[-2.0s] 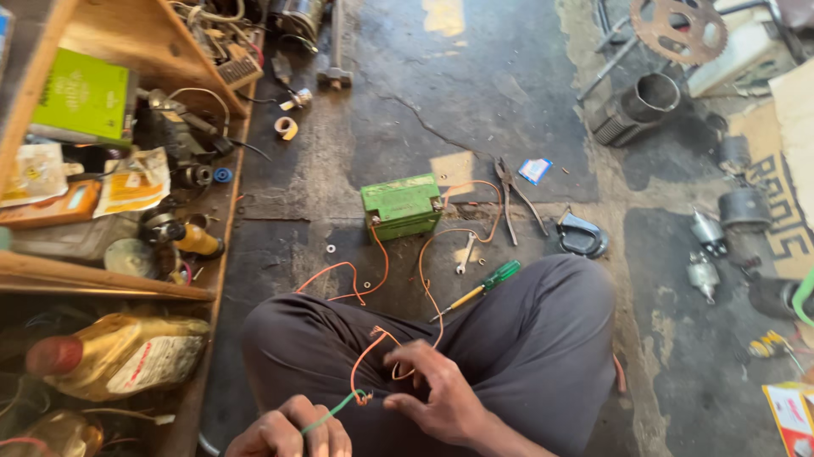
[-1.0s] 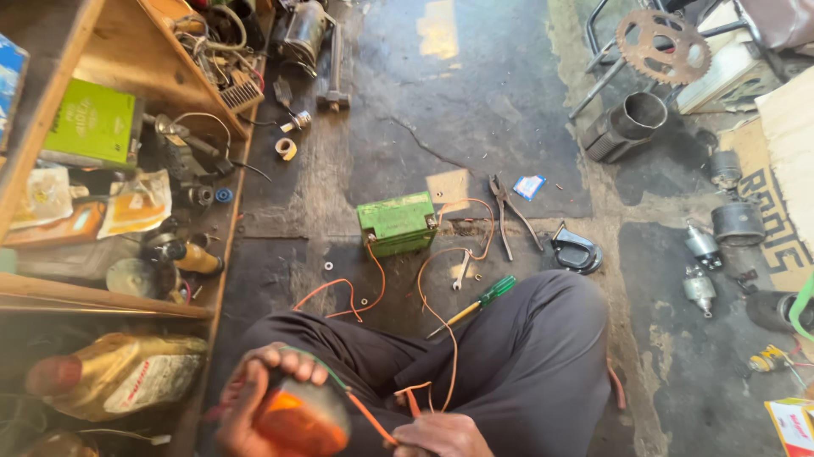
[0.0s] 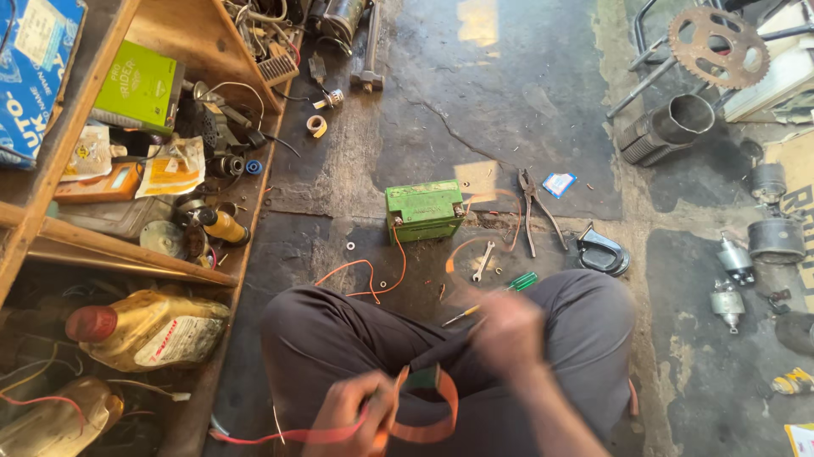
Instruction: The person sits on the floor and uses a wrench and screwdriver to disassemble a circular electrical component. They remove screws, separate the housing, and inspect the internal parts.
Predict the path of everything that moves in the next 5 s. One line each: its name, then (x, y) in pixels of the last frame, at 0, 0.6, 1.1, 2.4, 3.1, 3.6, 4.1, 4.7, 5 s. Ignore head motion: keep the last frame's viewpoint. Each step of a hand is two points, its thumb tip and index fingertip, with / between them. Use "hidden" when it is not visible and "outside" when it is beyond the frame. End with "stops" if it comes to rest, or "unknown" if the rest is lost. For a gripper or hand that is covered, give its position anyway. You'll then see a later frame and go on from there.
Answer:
orange indicator lamp with wires: (375, 425) (451, 401) (783, 423) hidden hidden hidden hidden hidden hidden
green battery: (425, 211) (425, 211) (425, 211) (425, 211) (423, 205) (417, 183) (406, 188) stops
round black and brass horn: (603, 253) (603, 253) (603, 253) (603, 253) (593, 243) (593, 245) (620, 206) (473, 232) (440, 251)
long orange battery lead: (458, 250) (454, 233) (454, 233) (454, 233) (454, 233) (454, 233) (439, 227) (438, 206) (442, 212)
left hand: (392, 406)/(385, 407) (446, 377)/(448, 366) (490, 438)/(480, 387) (443, 332)/(457, 308) (415, 234)/(417, 176) (408, 214)/(406, 156) (440, 320)/(445, 317) (401, 278)/(407, 258) (376, 272)/(406, 268)
right hand: (482, 312)/(470, 301) (463, 442)/(445, 342) (788, 400)/(805, 387) (593, 260)/(634, 254) (577, 265)/(618, 246) (577, 263)/(620, 250) (608, 220)/(628, 202) (461, 259)/(471, 213) (449, 275)/(435, 247)

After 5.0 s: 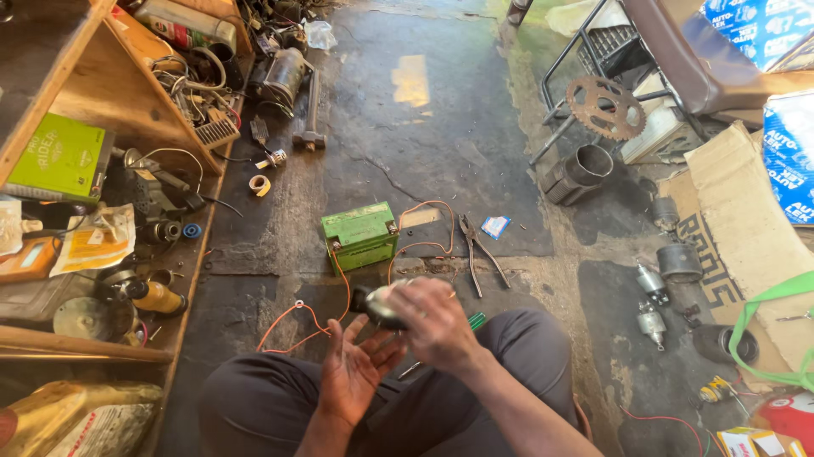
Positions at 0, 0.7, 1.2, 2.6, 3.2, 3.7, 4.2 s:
round black and brass horn: (385, 305) (363, 351) (371, 362) (345, 338) (337, 338) (337, 338) (353, 339)
small silver wrench: (435, 307) (435, 307) (435, 307) (434, 311) (430, 284) (389, 368) (375, 399)
left hand: (333, 326)/(364, 319) (334, 336)/(354, 329) (345, 340)/(353, 332) (297, 343)/(330, 323) (310, 339)/(317, 325) (311, 339)/(323, 325) (334, 340)/(337, 323)
right hand: (404, 323)/(387, 297) (565, 341)/(565, 331) (543, 324)/(555, 301) (431, 302)/(441, 294) (446, 289)/(448, 291) (399, 376)/(394, 369) (371, 398)/(369, 402)

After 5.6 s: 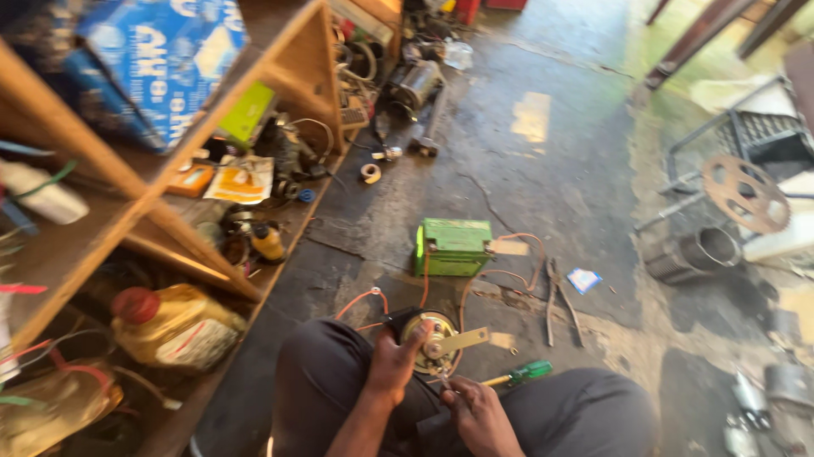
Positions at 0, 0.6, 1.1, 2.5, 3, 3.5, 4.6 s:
small silver wrench: (449, 391) (456, 391) (444, 391) (457, 373) (445, 390) (457, 373) (457, 379)
left hand: (428, 325)/(429, 322) (417, 315)/(422, 315) (418, 318)/(424, 317) (424, 320)/(426, 322) (414, 315)/(419, 314) (424, 323)/(427, 322) (421, 319)/(423, 318)
right hand: (448, 396)/(448, 393) (451, 389)/(445, 399) (439, 381)/(432, 387) (467, 375)/(461, 372) (443, 378)/(433, 386) (464, 374)/(459, 374) (464, 379)/(462, 385)

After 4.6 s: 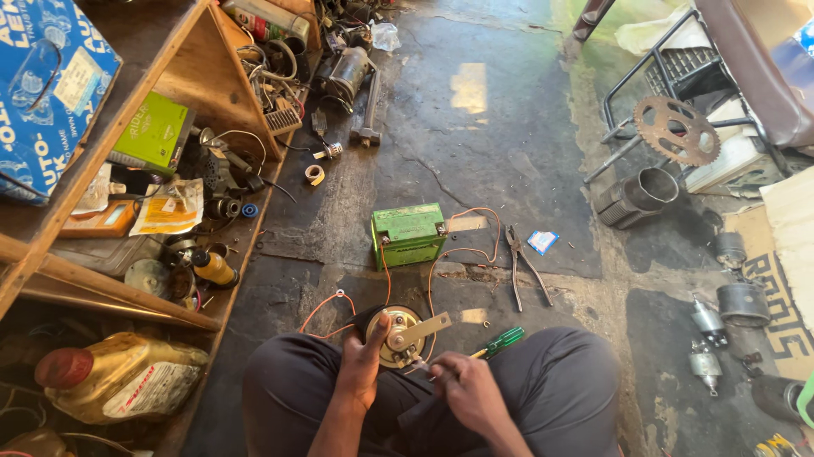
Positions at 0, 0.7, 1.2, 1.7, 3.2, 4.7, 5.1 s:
small silver wrench: (429, 369) (430, 370) (408, 398) (420, 375) (441, 368) (444, 354) (436, 358)
left hand: (382, 319)/(387, 315) (387, 323)/(392, 319) (381, 322)/(386, 317) (383, 321)/(387, 314) (388, 322)/(413, 331) (385, 322)/(409, 332) (385, 321)/(406, 328)
right hand: (436, 368)/(435, 374) (441, 366)/(435, 363) (409, 378)/(403, 385) (422, 376)/(420, 380) (413, 372)/(436, 357) (426, 362)/(443, 358) (422, 365)/(431, 362)

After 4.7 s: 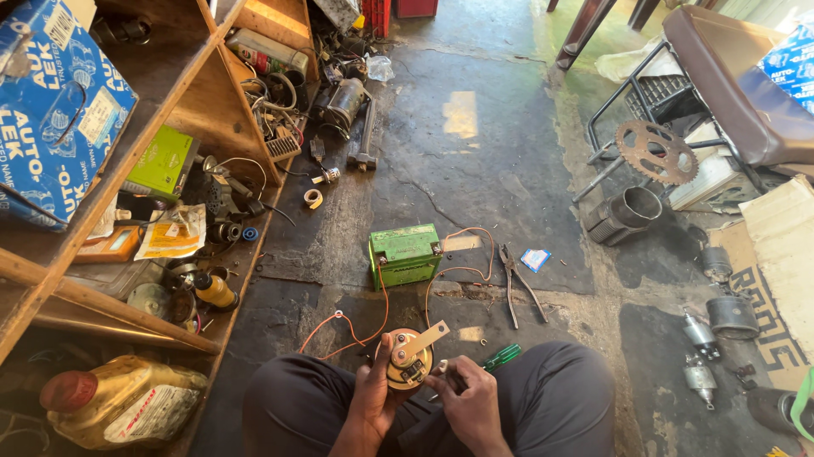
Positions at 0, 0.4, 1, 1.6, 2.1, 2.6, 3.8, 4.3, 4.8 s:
round black and brass horn: (404, 359) (403, 358) (403, 358) (376, 346) (384, 358) (459, 393) (383, 339) (378, 333) (384, 338)
small silver wrench: (441, 369) (434, 373) (435, 370) (453, 318) (449, 333) hidden (436, 360) (476, 326) (480, 320)
left hand: (383, 339)/(407, 348) (383, 338)/(404, 344) (383, 337)/(403, 343) (355, 337)/(371, 339) (410, 368)/(390, 342) (466, 351)/(451, 333) (378, 351)/(374, 333) (369, 342)/(364, 321) (375, 335)/(383, 329)
right hand: (424, 378)/(441, 373) (420, 381)/(429, 378) (425, 377)/(427, 375) (459, 330)/(464, 327) (454, 302)/(433, 312) (452, 344)/(444, 339) (448, 338)/(425, 338) (465, 328)/(461, 332) (473, 317)/(462, 327)

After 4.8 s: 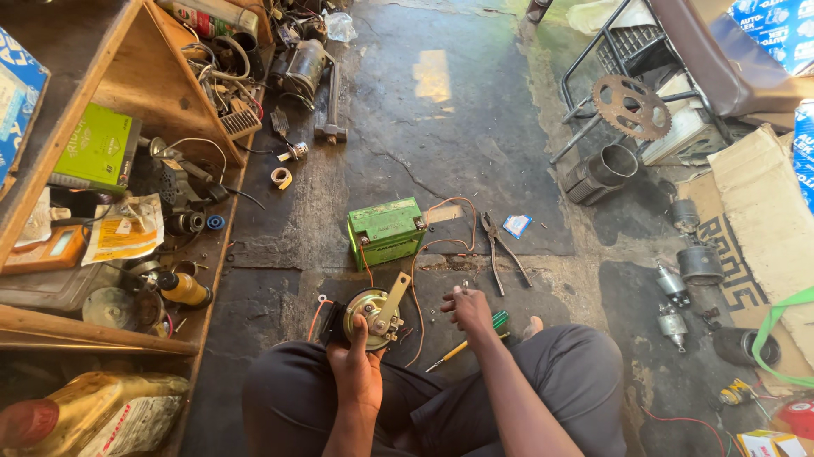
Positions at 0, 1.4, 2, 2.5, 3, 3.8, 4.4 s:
round black and brass horn: (368, 320) (441, 330) (395, 310) (399, 312) (410, 317) (406, 320) (401, 316)
small silver wrench: (463, 291) (489, 310) (430, 356) (425, 369) (418, 377) (433, 353) (422, 376)
left hand: (358, 319)/(365, 311) (428, 347)/(433, 332) (397, 341)/(381, 304) (398, 345)/(384, 305) (410, 349)/(399, 317) (395, 347)/(395, 321) (394, 345)/(388, 322)
right hand: (456, 287)/(444, 298) (466, 311)/(460, 311) (431, 351)/(421, 349) (425, 360)/(414, 358) (426, 358)/(415, 360) (440, 352)/(436, 347) (423, 359)/(414, 366)

